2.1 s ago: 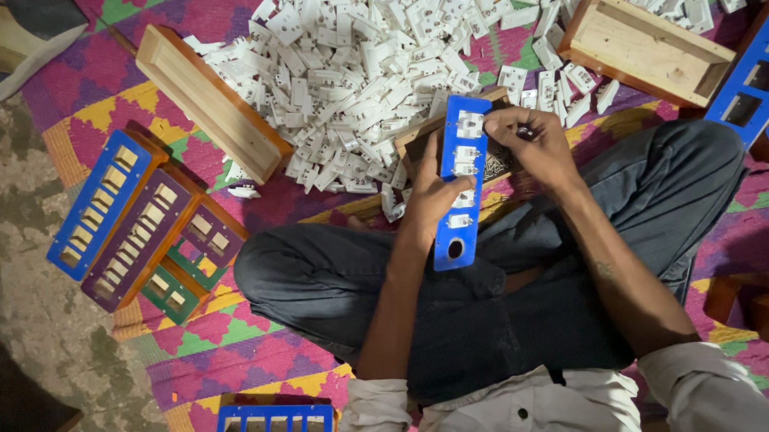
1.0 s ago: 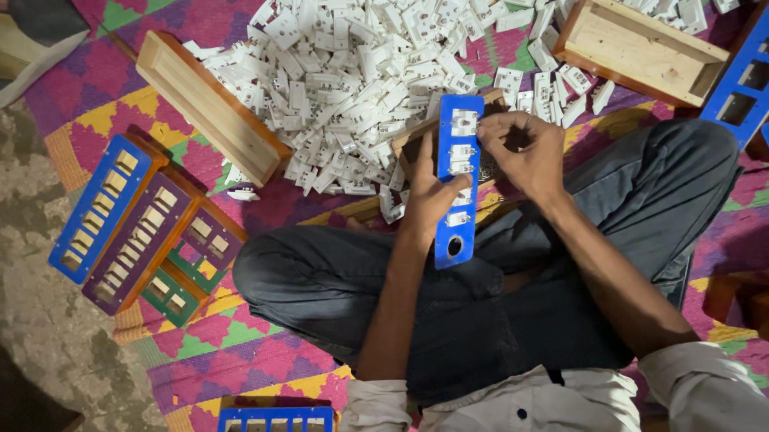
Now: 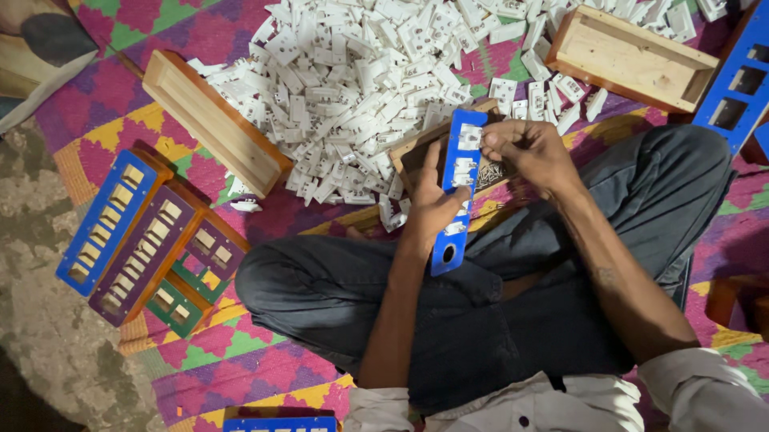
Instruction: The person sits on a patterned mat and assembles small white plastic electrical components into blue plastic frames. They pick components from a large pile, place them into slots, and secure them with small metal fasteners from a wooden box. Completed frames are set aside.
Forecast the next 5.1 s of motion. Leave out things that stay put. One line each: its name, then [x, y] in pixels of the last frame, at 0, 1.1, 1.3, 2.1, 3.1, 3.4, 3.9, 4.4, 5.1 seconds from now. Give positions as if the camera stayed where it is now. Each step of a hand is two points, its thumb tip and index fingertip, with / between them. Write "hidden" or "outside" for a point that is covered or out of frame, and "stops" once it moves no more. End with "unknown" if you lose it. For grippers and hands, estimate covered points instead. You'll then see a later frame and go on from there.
blue faceplate with fitted sockets: [458, 192] [462, 201] [456, 195] [474, 184] [487, 194] [621, 60] [633, 59] [531, 57] [449, 139]
orange wooden switch box: [632, 60] [632, 60] [632, 60] [632, 60] [632, 60] [632, 60] [632, 60] [519, 67] [445, 146]
left hand: [469, 189]/[442, 142] [475, 195]/[465, 161] [471, 188]/[456, 148] [473, 153]/[499, 129] [495, 136]/[529, 125] [715, 77]/outside [637, 90]/[692, 32] [531, 89]/[589, 2] [420, 119]/[420, 100]
right hand: [489, 137]/[482, 137] [493, 159]/[501, 148] [649, 182]/[656, 178] [696, 275]/[730, 244] [727, 278]/[716, 261] [666, 277]/[716, 246] [733, 255]/outside [587, 131]/[664, 43] [496, 201]/[514, 128]

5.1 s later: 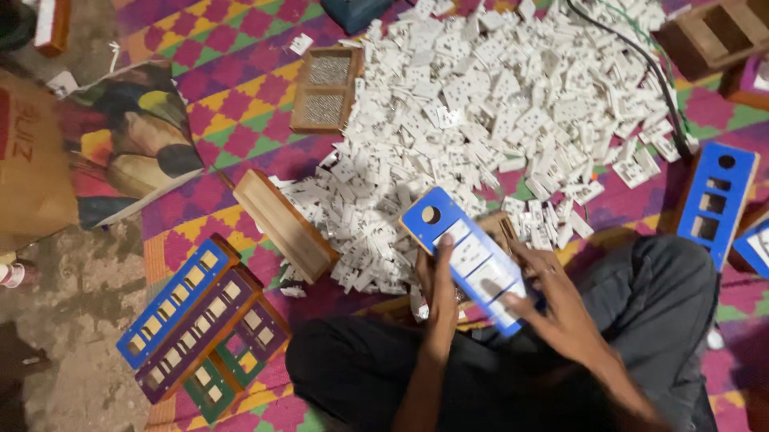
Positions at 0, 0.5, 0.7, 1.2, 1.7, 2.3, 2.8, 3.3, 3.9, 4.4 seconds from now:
blue faceplate with fitted sockets: [469, 260] [487, 268] [531, 173] [535, 245] [580, 280] [572, 354] [491, 48] outside stops
orange wooden switch box: [465, 268] [479, 277] [520, 179] [536, 271] [578, 309] [591, 360] [483, 68] [440, 8] stops
blue faceplate with open slots: [715, 202] [715, 202] [715, 202] [715, 202] [715, 202] [715, 202] [715, 202] [717, 171] [699, 141] [586, 178]
orange wooden switch box: [703, 202] [703, 202] [703, 202] [703, 202] hidden hidden hidden [700, 180] [670, 144] [676, 204]
wooden tray of screws: [481, 258] [481, 258] [482, 262] [485, 270] [485, 259] [490, 262] [499, 261] [484, 262] [479, 253] [478, 274]
left hand: [445, 238]/[444, 226] [412, 245]/[431, 232] [439, 244]/[463, 247] [442, 243]/[454, 245] [447, 241]/[469, 247] [455, 242]/[475, 251] [452, 241]/[467, 250] [454, 244]/[462, 249] [470, 242]/[473, 246] [510, 263]/[497, 236]
right hand: [508, 302]/[517, 247] [510, 282]/[512, 279] [546, 210]/[539, 207] [602, 216]/[580, 229] [593, 236]/[578, 245] [580, 231]/[572, 240] [583, 81]/[551, 92] [676, 177]/[733, 171] [677, 167]/[715, 131] [563, 184]/[586, 179]

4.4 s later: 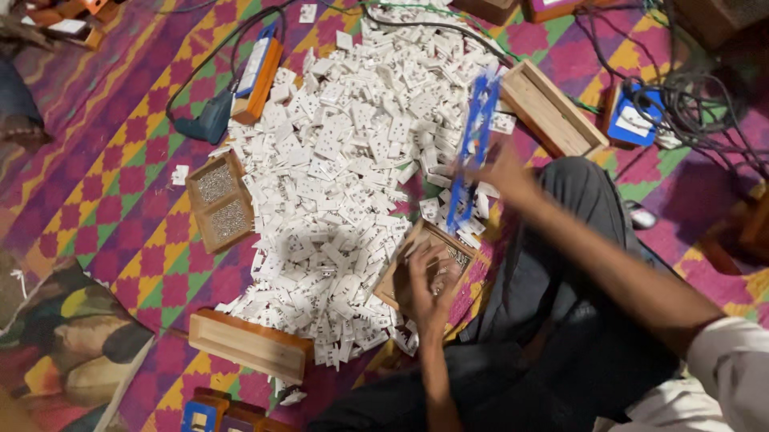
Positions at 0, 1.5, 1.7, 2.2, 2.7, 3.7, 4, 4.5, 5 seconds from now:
blue faceplate with open slots: [473, 150] [404, 259] [397, 257] [360, 275] [379, 259] [337, 279] [344, 282] [376, 259] [367, 267]
white square socket: hidden [434, 295] [428, 297] [405, 298] [434, 292] [391, 299] [390, 299] [414, 297] [406, 297]
left hand: [449, 270]/[427, 249] [397, 299]/[422, 261] [392, 302]/[418, 268] [419, 299]/[378, 282] [447, 297]/[427, 281] [404, 299]/[383, 293] [405, 301]/[384, 294] [424, 299]/[407, 290] [418, 301]/[404, 292]
right hand: [457, 169]/[476, 149] [439, 289]/[428, 285] [434, 294]/[429, 280] [454, 303]/[449, 292] [449, 276]/[438, 274] [445, 328]/[437, 321] [432, 319]/[428, 315] [432, 288]/[428, 287] [423, 307]/[419, 293]

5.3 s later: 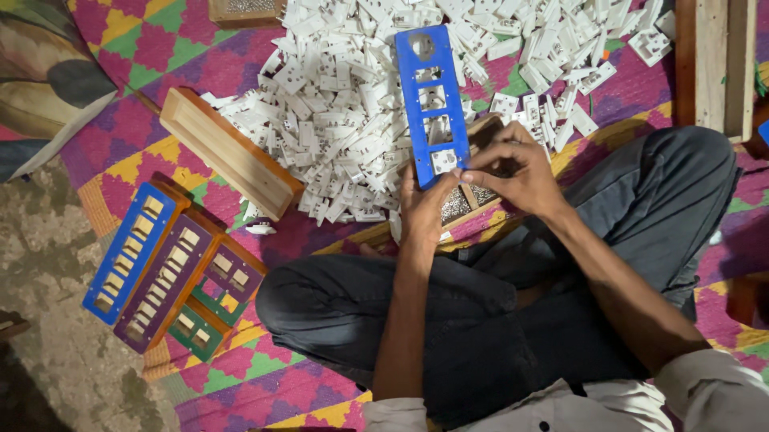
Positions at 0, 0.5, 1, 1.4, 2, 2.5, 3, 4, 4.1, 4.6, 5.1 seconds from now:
blue faceplate with open slots: [433, 107] [406, 107] [420, 117] [423, 113] [441, 117] [448, 118] [443, 121] [455, 117] [440, 121] [415, 121] [437, 122]
white square socket: [445, 161] [441, 160] [442, 171] [447, 174] [456, 183] [457, 185] [455, 187] [449, 189] [449, 189] [438, 187] [443, 191]
small white switch: hidden hidden hidden [483, 82] [489, 145] [451, 160] [449, 163] [452, 163] [445, 164] [428, 162] [441, 168]
left hand: [453, 171]/[438, 155] [452, 166]/[430, 141] [450, 170]/[429, 150] [452, 163]/[438, 156] [467, 173]/[450, 150] [465, 170]/[454, 148] [463, 175]/[453, 156] [463, 175]/[456, 154] [459, 176]/[450, 155] [442, 170]/[429, 152] [451, 174]/[440, 155]
right hand: [466, 180]/[468, 162] [470, 74]/[478, 59] [503, 83]/[509, 83] [479, 93]/[476, 77] [508, 150]/[491, 143] [496, 151]/[486, 145] [484, 169]/[482, 161] [493, 141]/[481, 132] [477, 166]/[477, 163] [458, 216]/[458, 210] [471, 164]/[468, 162]

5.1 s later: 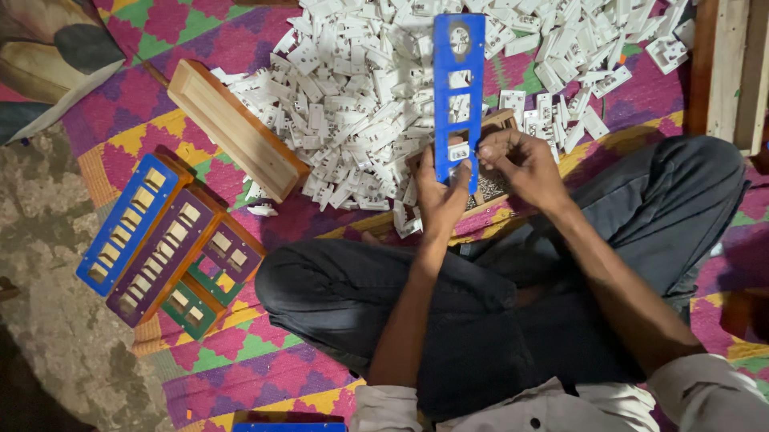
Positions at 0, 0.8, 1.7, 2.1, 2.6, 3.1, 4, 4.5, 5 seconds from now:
blue faceplate with open slots: [458, 103] [450, 114] [392, 109] [406, 107] [456, 96] [456, 99] [496, 94] [453, 102] [448, 108]
small white switch: [458, 151] [457, 155] [415, 146] [425, 146] [458, 152] [459, 154] [478, 155] [461, 150] [459, 151]
left hand: [467, 158]/[458, 138] [469, 165]/[455, 146] [429, 150]/[411, 138] [440, 155]/[423, 139] [464, 161]/[456, 142] [465, 163]/[457, 141] [480, 168]/[463, 141] [471, 161]/[460, 141] [473, 159]/[459, 141]
right hand: [488, 149]/[485, 148] [478, 163]/[483, 146] [465, 204]/[453, 191] [461, 207]/[461, 199] [483, 152]/[476, 148] [479, 157]/[483, 148] [511, 140]/[507, 159] [549, 105]/[552, 106] [548, 114]/[566, 92]

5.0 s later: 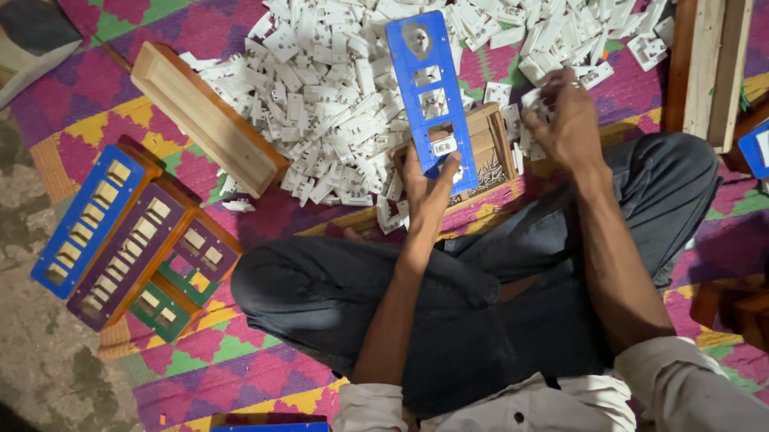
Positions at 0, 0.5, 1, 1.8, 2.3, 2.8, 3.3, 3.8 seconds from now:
blue faceplate with open slots: [433, 103] [476, 112] [446, 106] [476, 122] [485, 123] [472, 127] [404, 121] [461, 131]
white square socket: [453, 173] [467, 189] [457, 179] [474, 186] [476, 188] [469, 188] [431, 173] [463, 189]
small white switch: [443, 146] [467, 159] [452, 149] [474, 158] [480, 162] [471, 160] [418, 146] [462, 164]
small white switch: [533, 101] [469, 142] [450, 134] [475, 143] [483, 148] [473, 146] [412, 135] [463, 151]
left hand: [458, 155]/[444, 137] [478, 170]/[460, 132] [459, 161]/[445, 137] [481, 170]/[474, 148] [485, 170]/[482, 147] [478, 174]/[468, 148] [431, 157]/[414, 139] [471, 175]/[462, 148]
right hand: [530, 110]/[548, 88] [516, 122]/[476, 128] [487, 182]/[483, 163] [498, 145]/[489, 141] [507, 136]/[504, 152] [504, 124]/[499, 160] [473, 210]/[465, 201] [489, 151]/[484, 145]

